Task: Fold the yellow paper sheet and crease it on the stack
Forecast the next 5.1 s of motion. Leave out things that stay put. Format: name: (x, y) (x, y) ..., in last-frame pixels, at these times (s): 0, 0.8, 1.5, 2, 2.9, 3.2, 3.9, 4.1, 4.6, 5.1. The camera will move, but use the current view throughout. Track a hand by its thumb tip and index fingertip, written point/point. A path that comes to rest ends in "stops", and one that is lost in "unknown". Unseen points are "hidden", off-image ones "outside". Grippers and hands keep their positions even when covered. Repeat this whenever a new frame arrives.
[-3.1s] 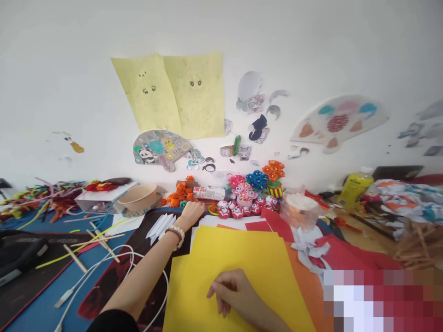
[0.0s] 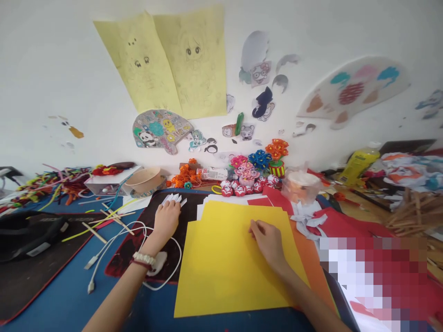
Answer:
yellow paper sheet: (232, 263) (230, 241) (239, 228) (245, 229) (243, 234) stops
left hand: (185, 215)/(184, 215) (197, 208)/(193, 210) (238, 254)/(246, 250) (225, 240)/(238, 232) (234, 239)/(244, 223) stops
right hand: (251, 221)/(251, 236) (252, 226)/(249, 225) (259, 232)/(244, 216) (255, 233)/(246, 222) (255, 231)/(246, 217) (253, 231)/(244, 216) (253, 233)/(244, 220) stops

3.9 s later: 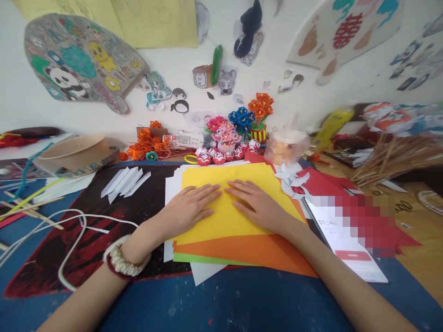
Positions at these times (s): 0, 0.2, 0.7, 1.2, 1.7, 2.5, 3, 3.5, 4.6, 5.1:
left hand: (214, 211)/(223, 194) (214, 213)/(223, 195) (214, 213)/(223, 195) (213, 213)/(223, 195) (212, 210)/(224, 194) (211, 212)/(223, 195) (212, 212)/(223, 195) (213, 213)/(223, 194) (166, 241)/(183, 206) (161, 246)/(178, 205)
right hand: (235, 204)/(224, 190) (235, 205)/(224, 191) (234, 207)/(224, 191) (234, 206)/(224, 191) (234, 205)/(223, 190) (234, 207)/(224, 190) (234, 207)/(224, 190) (230, 217)/(220, 193) stops

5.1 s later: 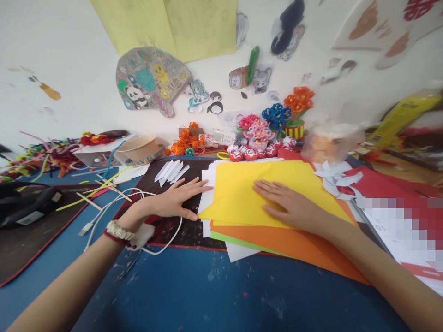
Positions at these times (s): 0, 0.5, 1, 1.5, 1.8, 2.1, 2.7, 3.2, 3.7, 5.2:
left hand: (200, 221)/(213, 190) (203, 217)/(211, 188) (203, 217)/(211, 188) (198, 220)/(209, 188) (197, 206)/(210, 180) (244, 211)/(256, 198) (247, 219)/(257, 202) (246, 219)/(258, 202) (241, 221)/(254, 204) (239, 220)/(241, 204)

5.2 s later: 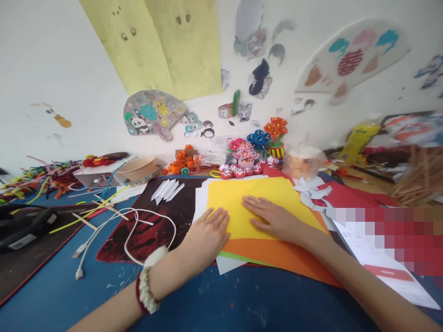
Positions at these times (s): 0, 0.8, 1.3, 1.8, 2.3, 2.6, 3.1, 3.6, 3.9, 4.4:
left hand: (229, 234)/(231, 219) (199, 232)/(198, 221) (224, 233)/(222, 213) (237, 237)/(230, 214) (229, 231)/(222, 209) (237, 215)/(233, 199) (229, 198)/(242, 192) (228, 192)/(244, 188) (239, 186)/(251, 180) (234, 187)/(247, 182)

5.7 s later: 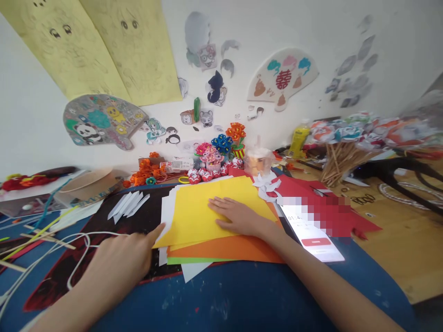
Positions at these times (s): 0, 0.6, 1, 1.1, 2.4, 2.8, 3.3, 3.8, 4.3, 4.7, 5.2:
left hand: (142, 244)/(166, 226) (214, 192)/(222, 184) (213, 194)/(221, 187) (212, 195)/(219, 188) (150, 265)/(166, 250) (208, 213)/(211, 202) (205, 219)/(206, 208) (162, 260)/(169, 247) (201, 220)/(202, 206) (164, 262)/(170, 240) (192, 206)/(188, 209)
right hand: (216, 223)/(207, 206) (216, 222)/(209, 207) (216, 222)/(210, 205) (216, 222)/(209, 205) (217, 218)/(209, 205) (210, 200)/(207, 199) (207, 200)/(202, 190) (207, 200)/(206, 188) (207, 200)/(206, 187) (207, 200)/(207, 187) (207, 200)/(204, 191)

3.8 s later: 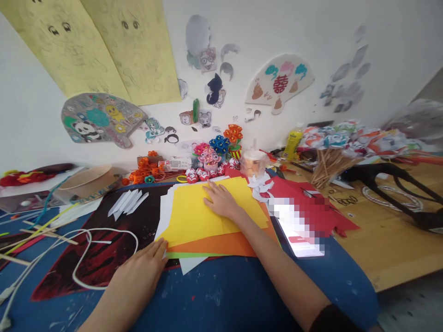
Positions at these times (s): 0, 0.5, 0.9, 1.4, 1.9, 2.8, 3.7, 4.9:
left hand: (162, 255)/(168, 243) (198, 218)/(199, 205) (164, 257)/(169, 237) (190, 205)/(186, 208) (202, 198)/(199, 201) (194, 203)/(189, 209) unknown
right hand: (205, 200)/(204, 188) (204, 199)/(204, 187) (204, 199)/(204, 187) (204, 199)/(202, 190) (203, 196)/(203, 196) (203, 196)/(203, 197) (205, 193)/(204, 194) (192, 201)/(194, 202)

